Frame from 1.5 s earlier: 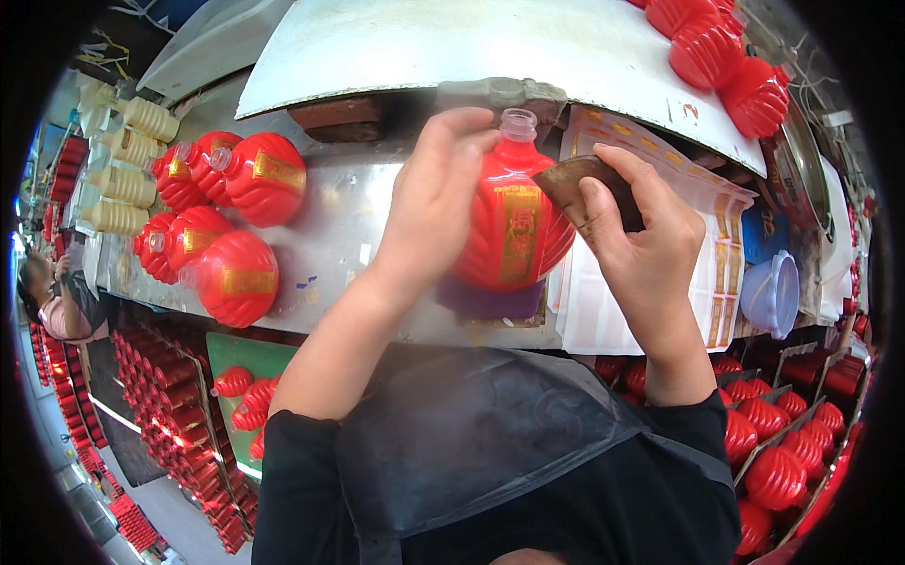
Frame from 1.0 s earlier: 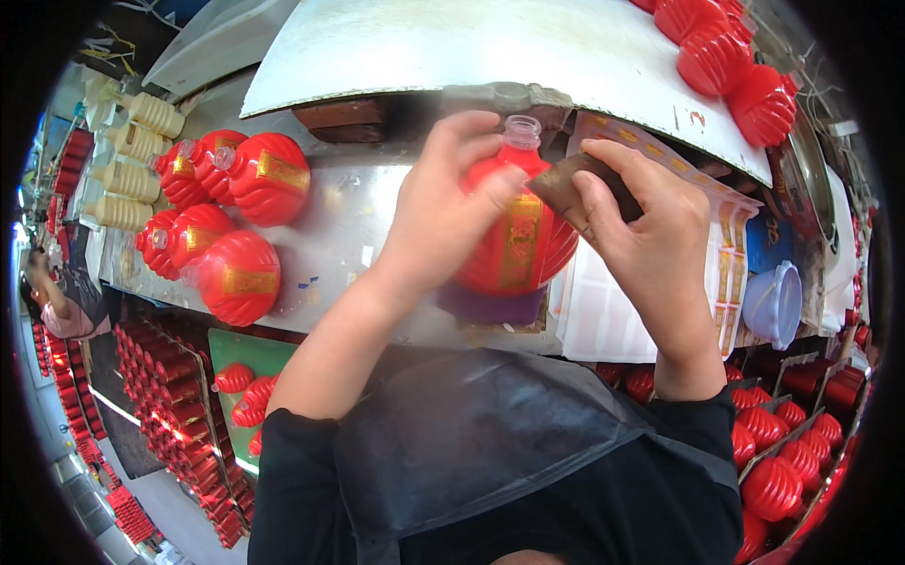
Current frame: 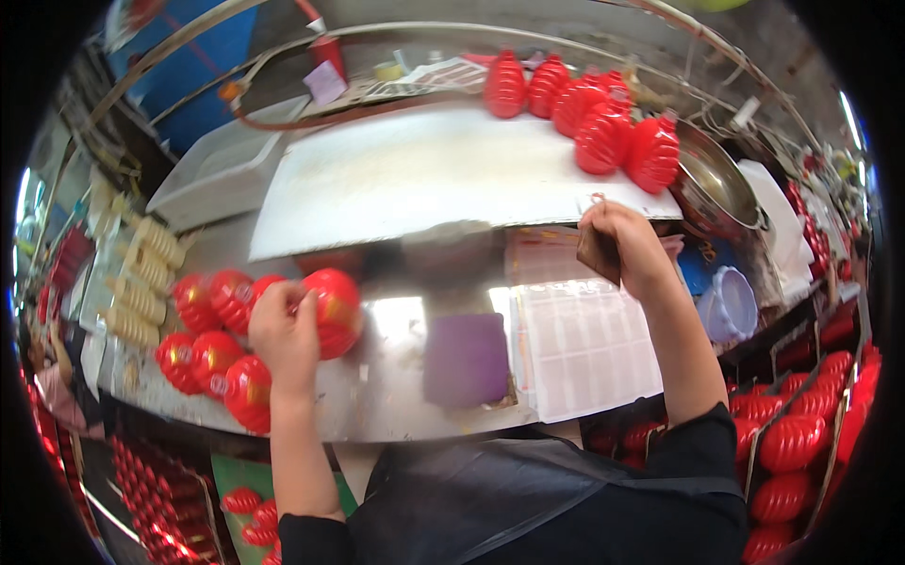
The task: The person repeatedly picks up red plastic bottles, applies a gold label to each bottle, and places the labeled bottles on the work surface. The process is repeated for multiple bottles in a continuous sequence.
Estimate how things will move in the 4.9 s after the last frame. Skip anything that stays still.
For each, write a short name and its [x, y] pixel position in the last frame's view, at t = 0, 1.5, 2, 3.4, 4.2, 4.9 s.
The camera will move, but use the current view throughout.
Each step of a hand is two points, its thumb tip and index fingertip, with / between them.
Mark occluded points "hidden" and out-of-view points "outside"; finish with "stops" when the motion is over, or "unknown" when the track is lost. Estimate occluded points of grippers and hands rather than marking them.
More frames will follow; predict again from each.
red ribbed plastic bottle: [602, 138] [460, 309] [456, 314] [478, 311] [476, 314] [475, 307]
flat brown scraper card: [598, 253] [524, 372] hidden hidden [532, 335] [531, 362]
gold label with Chinese characters: hidden hidden [677, 346] [471, 296] stops
left hand: [309, 294]/[302, 296] [422, 279]/[431, 263] [428, 302]/[411, 269] [466, 288]/[436, 260] [464, 320]/[433, 262] [469, 318]/[442, 267]
right hand: [594, 221]/[583, 220] [479, 326]/[494, 270] [675, 372]/[677, 359] [505, 364]/[483, 337] [483, 296]/[469, 262] [481, 320]/[484, 258]

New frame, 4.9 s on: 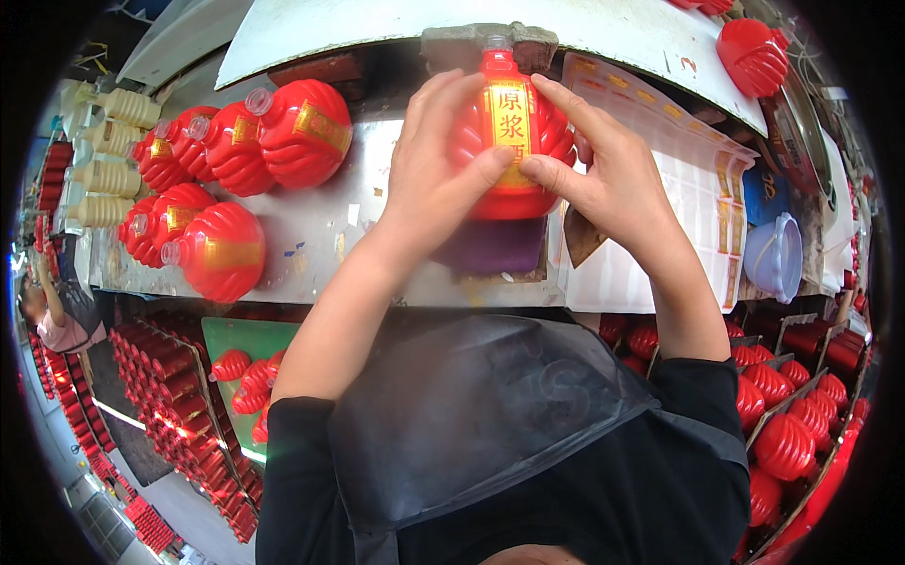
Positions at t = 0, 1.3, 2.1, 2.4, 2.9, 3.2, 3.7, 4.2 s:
flat brown scraper card: [583, 234] [590, 205] [549, 65] [533, 216] [530, 209] [533, 152] [532, 67] [522, 82]
gold label with Chinese characters: [511, 133] [512, 140] [511, 135] [508, 137] [507, 135] [507, 137] [510, 148] [519, 172]
left hand: [509, 155]/[476, 80] [517, 173]/[481, 76] [505, 160]/[469, 75] [464, 132]/[466, 84] [464, 131]/[448, 80] [465, 129]/[446, 79] [505, 136]/[461, 66] [529, 158]/[483, 49]
right hand: [525, 161]/[539, 79] [535, 141]/[512, 87] [547, 97]/[525, 75] [546, 235]/[530, 223] [549, 219]/[543, 206] [528, 232]/[514, 214] [521, 64]/[515, 31] [528, 81]/[522, 46]

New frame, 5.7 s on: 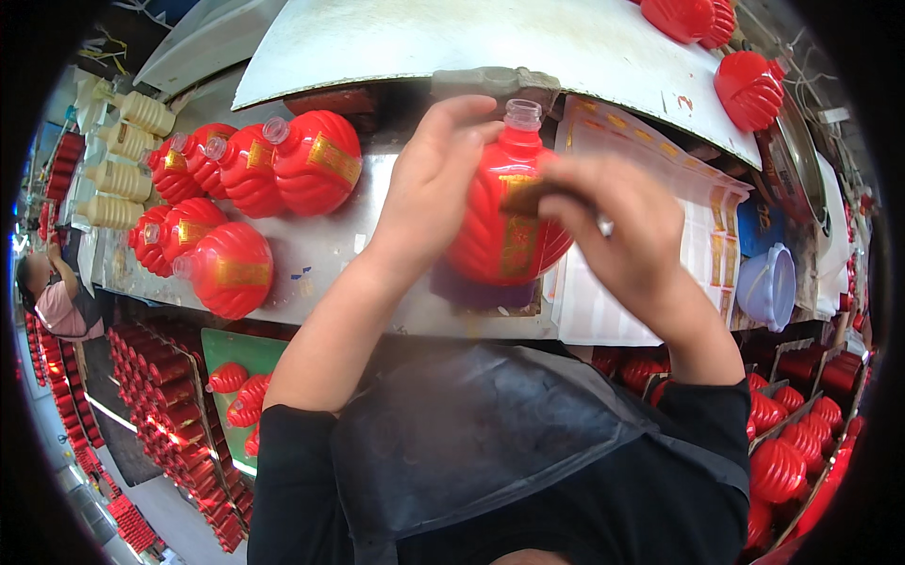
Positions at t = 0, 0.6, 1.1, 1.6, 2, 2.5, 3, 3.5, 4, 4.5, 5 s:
red ribbed plastic bottle: [509, 208] [512, 214] [502, 187] [511, 218] [531, 233] [270, 330] [144, 281] [144, 278] [138, 274] stops
red ribbed plastic bottle: [749, 90] [749, 90] [749, 90] [749, 90] [749, 90] [749, 90] [749, 90] [745, 89] [732, 85] [516, 205] [489, 179]
flat brown scraper card: [534, 198] [538, 151] [522, 208] [588, 170] [618, 191] [677, 141] [753, 159] [767, 96] [765, 127] [569, 190] hidden
gold label with Chinese characters: [519, 226] [519, 232] [514, 186] [520, 223] [542, 248] [252, 377] hidden hidden hidden hidden hidden
left hand: [471, 128]/[488, 105] [534, 167]/[496, 113] [501, 113]/[474, 95] [517, 140]/[503, 98] [559, 178]/[536, 169] [191, 328]/[187, 336] [110, 281]/[111, 290] [114, 272]/[101, 276] [137, 234]/[136, 212] [522, 221]/[497, 117] [466, 158]/[443, 109]
right hand: [544, 198]/[541, 159] [563, 161]/[558, 134] [540, 249]/[526, 228] [564, 163]/[574, 131] [612, 184]/[621, 156] [695, 138]/[684, 97] [752, 106]/[740, 108] [773, 48]/[785, 58] [759, 59]/[765, 59] [520, 111]/[518, 104] [708, 297]/[705, 284]

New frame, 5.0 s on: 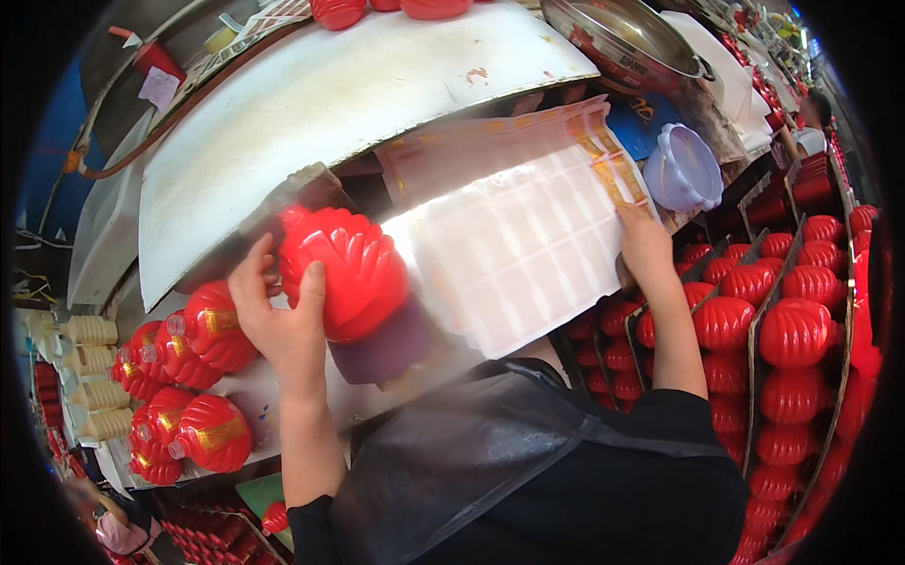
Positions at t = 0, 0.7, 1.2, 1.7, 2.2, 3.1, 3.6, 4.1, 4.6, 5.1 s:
flat brown scraper card: hidden hidden [457, 276] [436, 279] [418, 280] [450, 306] [445, 307] [447, 307] [454, 293] [449, 290]
gold label with Chinese characters: [611, 186] [558, 275] [475, 271] [343, 266] [342, 267] [336, 265] [336, 261] [338, 262] [339, 261] [336, 268]
left hand: [312, 268]/[273, 241] [378, 327]/[289, 265] [351, 290]/[287, 243] [327, 243]/[295, 227] [370, 291]/[287, 251] [352, 285]/[322, 236] [346, 282]/[291, 235] [321, 281]/[280, 236] [332, 281]/[290, 240] [348, 285]/[270, 239]
right hand: [629, 222]/[620, 211] [574, 315]/[567, 300] [397, 219]/[390, 218] [413, 325]/[365, 317] [350, 258]/[316, 229] [373, 285]/[347, 214] [361, 284]/[340, 204] [365, 282]/[345, 202] [370, 260]/[349, 209] [365, 259]/[342, 211]

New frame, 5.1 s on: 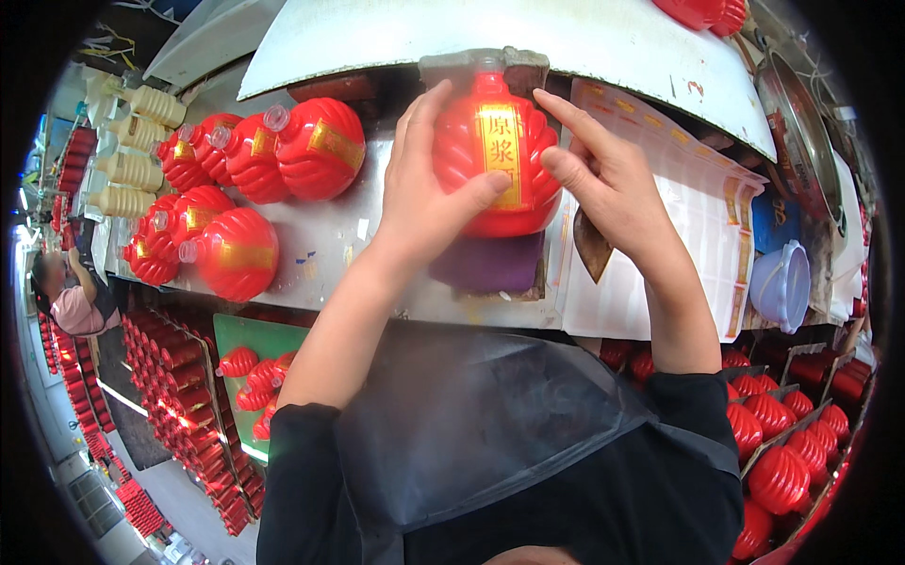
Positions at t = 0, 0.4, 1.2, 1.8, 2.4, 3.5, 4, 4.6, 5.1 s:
red ribbed plastic bottle: [496, 161] [504, 164] [506, 172] [500, 162] [504, 166] [509, 191] [502, 176] [504, 179] [508, 185]
flat brown scraper card: [593, 244] [583, 219] [521, 127] [533, 156] [505, 80] [527, 127] [525, 233] [497, 244] [528, 118]
gold label with Chinese characters: [499, 155] [503, 159] [506, 184] [501, 157] [507, 163] [516, 211] [505, 181] [506, 179] [513, 201]
left hand: [506, 178]/[442, 89] [515, 184]/[470, 84] [513, 184]/[488, 104] [435, 137]/[457, 101] [504, 142]/[462, 92] [521, 169]/[494, 101] [499, 110]/[480, 88] [462, 96]/[473, 85] [464, 108]/[478, 89]
right hand: [537, 165]/[533, 110] [519, 161]/[500, 112] [521, 121]/[494, 90] [550, 169]/[540, 155] [509, 69]/[495, 45] [540, 133]/[531, 85] [538, 260]/[526, 272] [526, 254]/[514, 236] [534, 120]/[525, 80]

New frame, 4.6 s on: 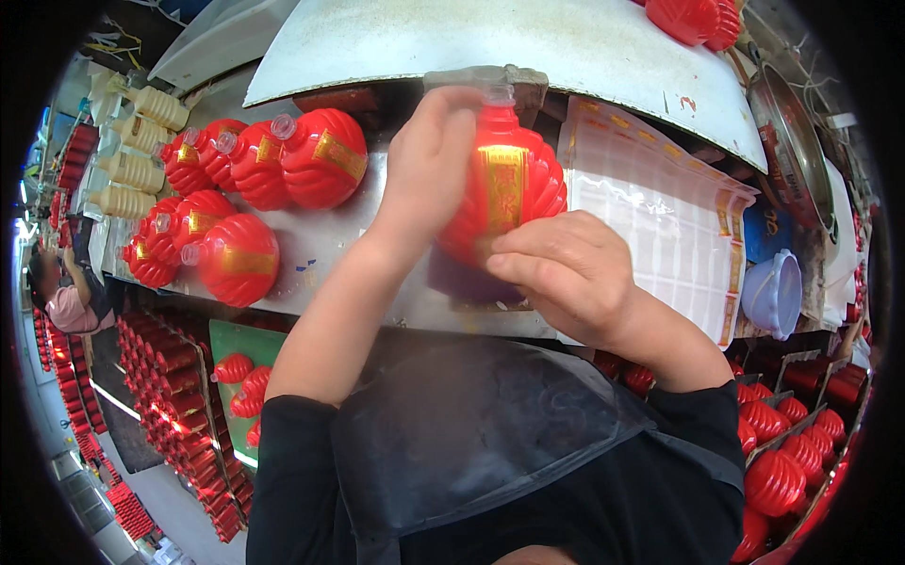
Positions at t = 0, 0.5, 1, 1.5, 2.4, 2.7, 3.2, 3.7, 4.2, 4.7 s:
red ribbed plastic bottle: [502, 192] [506, 198] [511, 201] [498, 193] [506, 195] [493, 182] [489, 187] [479, 210] [280, 27] [277, 41]
flat brown scraper card: [495, 254] [527, 134] [545, 137] [532, 220] [569, 152] [511, 180] [470, 197] [622, 177] [706, 54] [707, 33]
gold label with Chinese characters: [503, 192] [510, 214] [513, 215] [502, 192] [511, 213] [500, 183] [495, 171] [386, 78] [296, 21] [290, 36]
left hand: [463, 111]/[474, 101] [466, 123]/[479, 105] [491, 132]/[481, 106] [489, 124]/[473, 98] [474, 124]/[474, 106] [470, 110]/[460, 88] [484, 112]/[480, 103] [481, 151]/[470, 137] outside [244, 2]/[240, 2]
right hand: [522, 264]/[512, 246] [532, 136]/[524, 98] [542, 132]/[546, 96] [531, 249]/[533, 252] [569, 146]/[574, 117] [547, 200]/[533, 191] [501, 231]/[469, 213] [633, 162]/[632, 131] [704, 8]/[714, 3] outside

